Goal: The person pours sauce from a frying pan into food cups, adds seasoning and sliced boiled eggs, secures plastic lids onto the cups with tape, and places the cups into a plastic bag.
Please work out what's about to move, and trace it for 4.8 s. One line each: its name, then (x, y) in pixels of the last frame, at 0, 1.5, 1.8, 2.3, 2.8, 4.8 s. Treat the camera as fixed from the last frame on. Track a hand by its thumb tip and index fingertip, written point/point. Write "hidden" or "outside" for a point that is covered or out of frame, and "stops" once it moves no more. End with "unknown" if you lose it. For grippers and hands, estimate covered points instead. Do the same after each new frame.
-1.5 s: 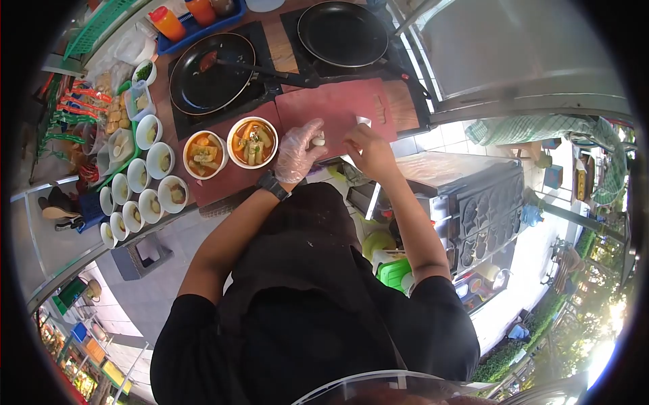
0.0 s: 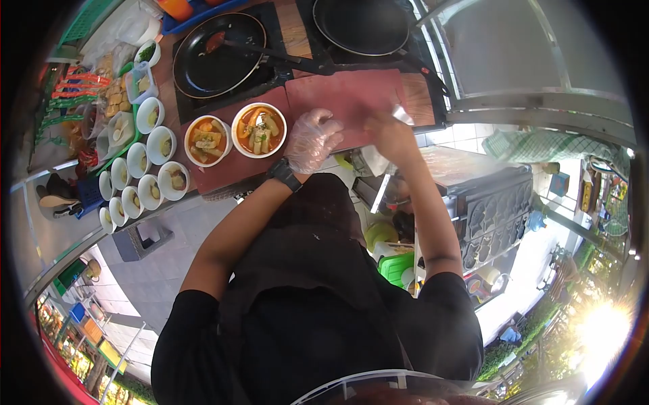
red-handled knife: hidden hidden (384, 140) (355, 130) (352, 133) hidden
left hand: (339, 137)/(339, 127) (265, 128)/(269, 116) (262, 129)/(265, 119) (263, 127)/(270, 115) (249, 129)/(261, 121) unknown
right hand: (373, 130)/(370, 128) (399, 127)/(399, 122) (391, 128)/(391, 123) (362, 134)/(360, 125) (360, 137)/(358, 129) unknown

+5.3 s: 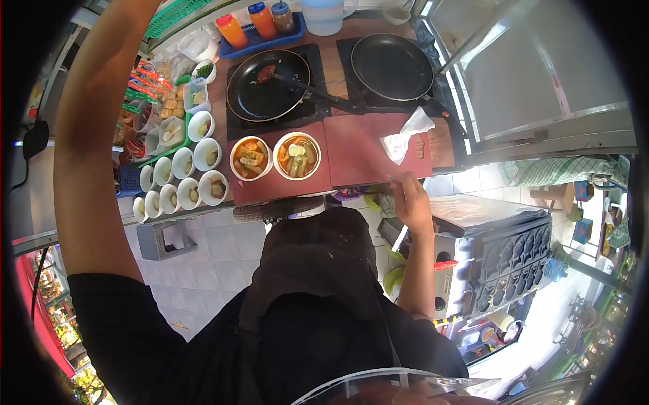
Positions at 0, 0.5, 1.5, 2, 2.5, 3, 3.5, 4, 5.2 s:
boiled egg: hidden hidden (358, 169) (326, 164) (290, 158) (252, 154) stops
red-handled knife: hidden (397, 181) (373, 167) (387, 169) (402, 171) (385, 174) (380, 179) (378, 180) (364, 161)

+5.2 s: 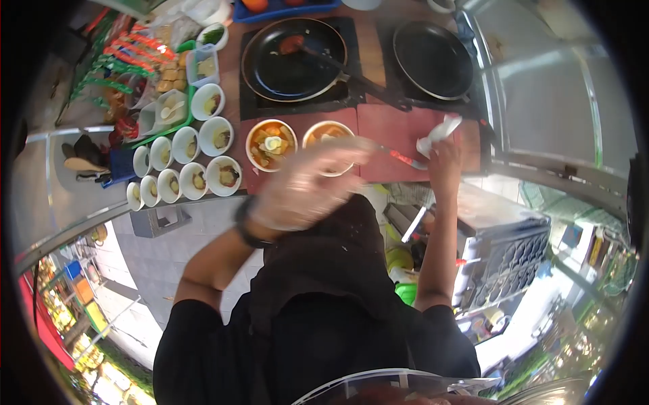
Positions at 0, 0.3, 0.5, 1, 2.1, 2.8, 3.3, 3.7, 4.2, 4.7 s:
white paper tissue: (437, 135) (425, 152) (413, 168) (428, 151) stops
stack of clear plastic lids: hidden hidden hidden hidden hidden hidden (172, 279) (276, 282) (295, 288) (304, 280)
left hand: (356, 186)/(364, 156) (427, 188)/(428, 175) (415, 195)/(414, 183) (228, 286)/(245, 262) unknown
right hand: (433, 152)/(434, 145) (431, 187)/(428, 179) (428, 196)/(427, 186) (396, 126)/(412, 118) unknown

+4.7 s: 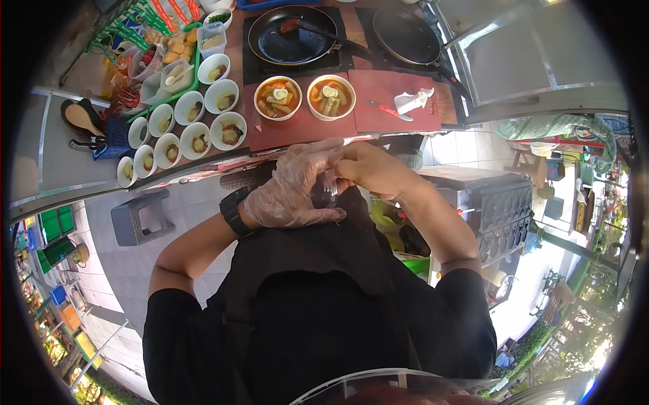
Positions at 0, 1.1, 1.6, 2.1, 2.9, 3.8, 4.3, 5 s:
stack of clear plastic lids: (329, 187) (303, 182) (313, 185) (301, 171) (266, 155) (306, 193) (307, 189) (275, 165)
left hand: (336, 215)/(343, 155) (319, 209)/(313, 155) (324, 212)/(330, 152) (310, 198)/(303, 145) (252, 159)/(249, 108) (307, 212)/(323, 169) (309, 211)/(322, 162) (286, 170)/(278, 127)
right hand: (331, 167)/(325, 178) (305, 160)/(301, 172) (308, 168)/(304, 179) (304, 159)/(309, 161) (288, 172)/(293, 163) (316, 178)/(307, 182) (317, 171)/(303, 181) (317, 135)/(315, 129)

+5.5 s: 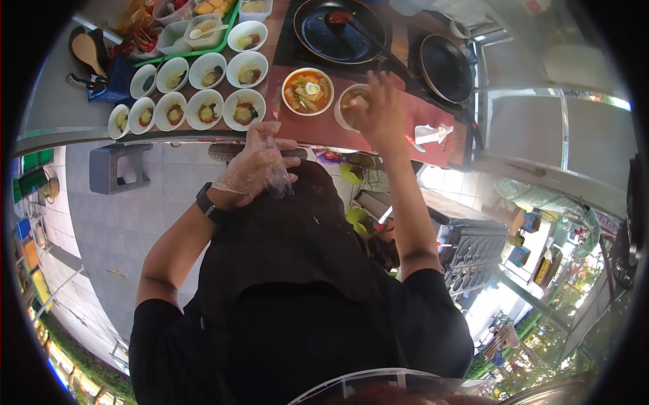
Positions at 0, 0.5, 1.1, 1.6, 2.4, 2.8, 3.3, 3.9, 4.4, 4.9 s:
stack of clear plastic lids: (276, 170) (283, 168) (262, 158) (221, 170) hidden hidden hidden hidden hidden hidden
clear plastic lid: hidden hidden (297, 122) (310, 92) (303, 95) (314, 91) stops
left hand: (275, 151)/(277, 125) (273, 144)/(279, 129) (251, 130)/(266, 113) (229, 184)/(230, 160) unknown
right hand: (352, 100)/(368, 78) (335, 102)/(349, 78) (297, 103)/(292, 96) (292, 72)/(300, 54) (280, 83)/(291, 63) (252, 55)/(273, 28) outside outside unknown

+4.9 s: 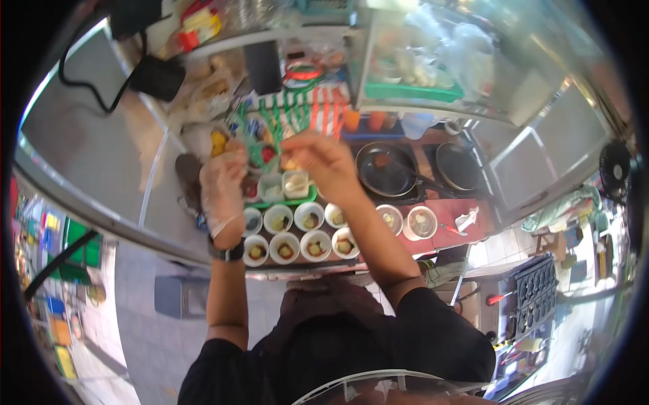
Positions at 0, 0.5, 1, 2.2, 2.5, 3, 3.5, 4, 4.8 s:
green-striped plastic bag: (258, 137) (249, 134) (248, 132) (258, 153) (259, 152) (256, 158) (253, 160) (253, 159) (277, 172)
left hand: (221, 166)/(234, 160) (254, 211)/(258, 213) (243, 223)/(247, 225) (279, 187)/(282, 189) (280, 182)/(283, 186) (275, 185)/(278, 187) (271, 188)/(275, 192) (272, 189)/(274, 196) (283, 213)/(288, 221)
right hand: (294, 156)/(282, 146) (268, 171)/(271, 159) (257, 131)/(256, 136) (278, 154)/(274, 165) (265, 176)/(269, 175) (274, 169)/(270, 159) (273, 171)/(263, 170) (259, 156)/(253, 153) (263, 129)/(261, 123)

